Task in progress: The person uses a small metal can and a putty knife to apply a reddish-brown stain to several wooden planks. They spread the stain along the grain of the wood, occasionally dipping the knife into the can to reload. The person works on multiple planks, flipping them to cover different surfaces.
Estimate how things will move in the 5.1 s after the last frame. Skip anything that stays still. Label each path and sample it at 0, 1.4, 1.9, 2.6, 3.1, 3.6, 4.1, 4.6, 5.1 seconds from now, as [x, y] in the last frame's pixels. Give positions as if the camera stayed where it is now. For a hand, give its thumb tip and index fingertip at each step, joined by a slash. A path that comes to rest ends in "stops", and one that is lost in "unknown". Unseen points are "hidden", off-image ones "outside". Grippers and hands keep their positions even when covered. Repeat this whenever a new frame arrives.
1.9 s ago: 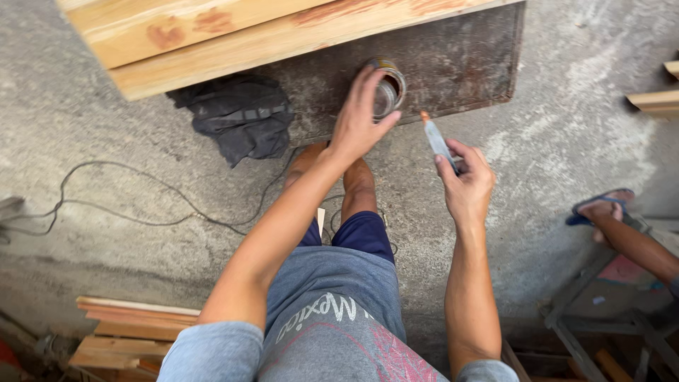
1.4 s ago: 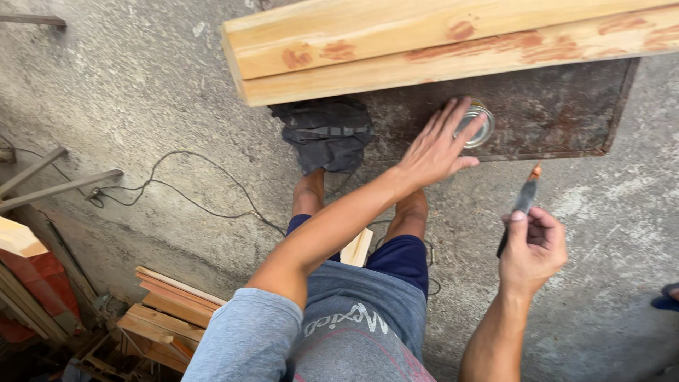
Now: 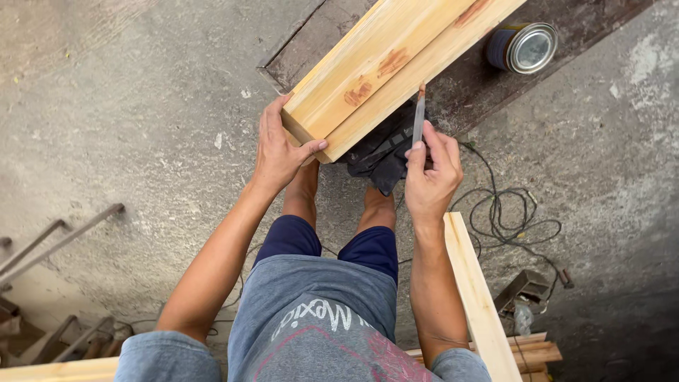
putty knife with dark handle: [419, 122] [407, 98] [414, 89] [405, 101] [375, 119] [388, 113] [414, 89] [440, 63] [372, 123]
left hand: [326, 146]/[285, 95] [333, 142]/[302, 83] stops
right hand: [419, 141]/[424, 121] [393, 124]/[407, 103] [405, 115]/[419, 93] [386, 121]/[405, 101] [355, 139]/[376, 121] [367, 135]/[389, 118] [386, 118]/[408, 101] [419, 87]/[440, 71] [357, 144]/[376, 125]

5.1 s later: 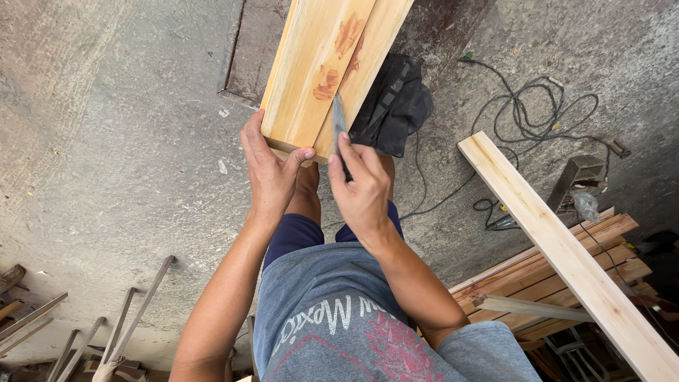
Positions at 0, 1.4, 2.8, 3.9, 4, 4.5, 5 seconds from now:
putty knife with dark handle: [339, 125] [396, 45] [355, 74] [383, 70] [379, 72] [362, 89] [367, 49]
left hand: [315, 151]/[259, 110] [313, 153]/[255, 113] [229, 85]/[230, 83] [231, 79]/[226, 77] [232, 80]/[229, 77] [231, 78]/[223, 73] [235, 71]/[228, 66]
right hand: [334, 152]/[344, 126] [411, 66]/[407, 37] [370, 94]/[362, 77] [396, 84]/[397, 65] [390, 84]/[391, 64] [375, 96]/[374, 79] [379, 70]/[378, 45]

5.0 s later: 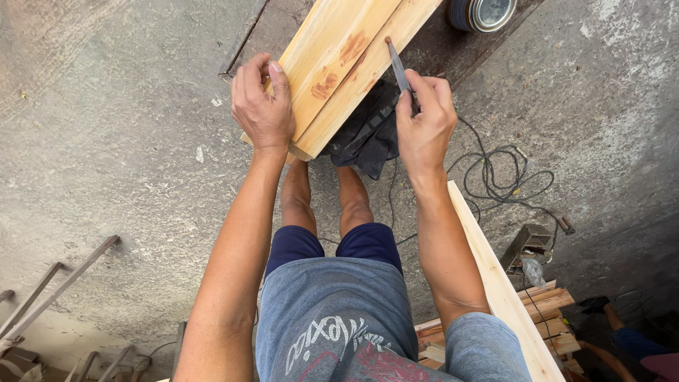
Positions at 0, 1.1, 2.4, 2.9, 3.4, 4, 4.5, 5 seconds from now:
putty knife with dark handle: [400, 72] [396, 53] [360, 89] [356, 74] [396, 36] [366, 104] [363, 87] [368, 83]
right hand: [407, 93]/[411, 71] [390, 84]/[397, 58] [344, 114]/[360, 90] [340, 100]/[357, 76] [380, 64]/[396, 40] [361, 130]/[368, 108] [369, 114]/[369, 90] [384, 102]/[382, 79]

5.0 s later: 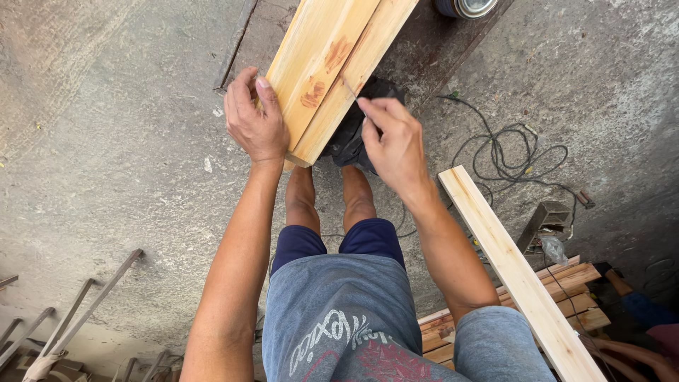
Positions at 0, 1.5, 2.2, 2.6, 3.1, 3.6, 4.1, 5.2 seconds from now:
putty knife with dark handle: [355, 95] [359, 56] [339, 90] [414, 5] [448, 145] [471, 192] [546, 149] [483, 104]
small metal can with yellow label: [466, 6] [466, 6] [466, 6] [466, 6] [466, 6] outside [473, 52] [408, 117]
round metal can lid: [476, 5] [476, 5] [476, 5] [476, 5] [476, 5] outside [465, 42] [406, 122]
left hand: [263, 78]/[255, 70] [263, 80]/[254, 70] [263, 79]/[253, 69] [263, 75]/[250, 63] [219, 98]/[185, 82] [493, 41]/outside [444, 57]/[464, 19] [420, 130]/[403, 92]
right hand: [374, 113]/[369, 90] [346, 87]/[359, 60] [326, 120]/[338, 96] [413, 40]/[418, 11] [450, 168]/[456, 146] [478, 208]/[478, 194] [548, 168]/[554, 150] [498, 122]/[501, 100]

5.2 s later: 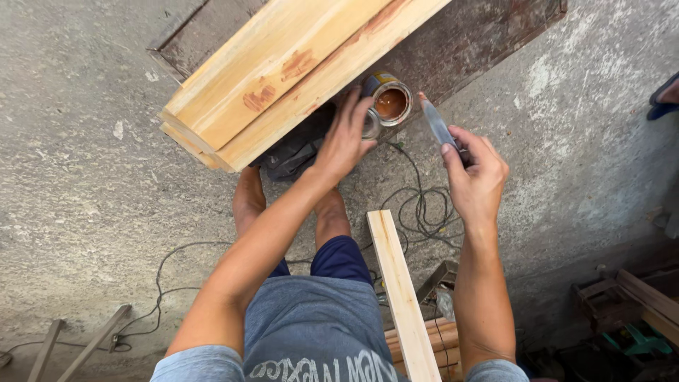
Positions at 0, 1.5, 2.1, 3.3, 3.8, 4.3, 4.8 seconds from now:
putty knife with dark handle: [439, 127] [425, 14] [415, 14] [422, 121] [422, 127] [423, 133] [444, 184]
small metal can with yellow label: [387, 99] [387, 99] [387, 99] [387, 99] [387, 99] [387, 99] [419, 86]
round metal can lid: [367, 123] [393, 96] [393, 96] [349, 113] [338, 135] [365, 105] [389, 85]
left hand: [372, 142]/[369, 99] [386, 118]/[417, 90] [382, 116]/[417, 87] [369, 135]/[347, 89] [357, 154]/[335, 110] [373, 128]/[375, 83] [375, 110]/[408, 66]
right hand: [447, 147]/[454, 128] [433, 50]/[432, 21] [433, 42]/[428, 14] [440, 144]/[427, 120] [403, 97]/[405, 102] [434, 151]/[439, 131] [441, 192]/[450, 188]

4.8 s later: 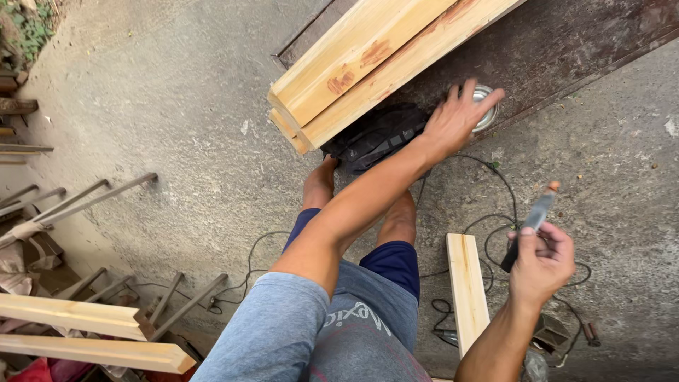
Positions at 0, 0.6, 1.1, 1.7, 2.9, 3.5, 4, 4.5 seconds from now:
putty knife with dark handle: [534, 219] [500, 165] [490, 135] [488, 132] [469, 139] [474, 139] [494, 119] [534, 109]
small metal can with yellow label: [476, 108] [436, 142] [486, 121] [486, 131] [486, 123] [488, 123] [483, 125] [481, 126]
round metal can lid: [481, 108] [373, 165] [409, 143] [406, 142] [409, 138] stops
left hand: [466, 133]/[507, 90] [386, 193]/[397, 132] [403, 170]/[449, 118] [405, 167]/[447, 117] [409, 161]/[451, 110] stops
right hand: [529, 227]/[541, 224] [489, 186]/[502, 173] [476, 160]/[494, 144] [474, 154]/[491, 138] [451, 161]/[470, 145] [446, 155]/[469, 144] [460, 141]/[483, 130] [525, 104]/[547, 92]

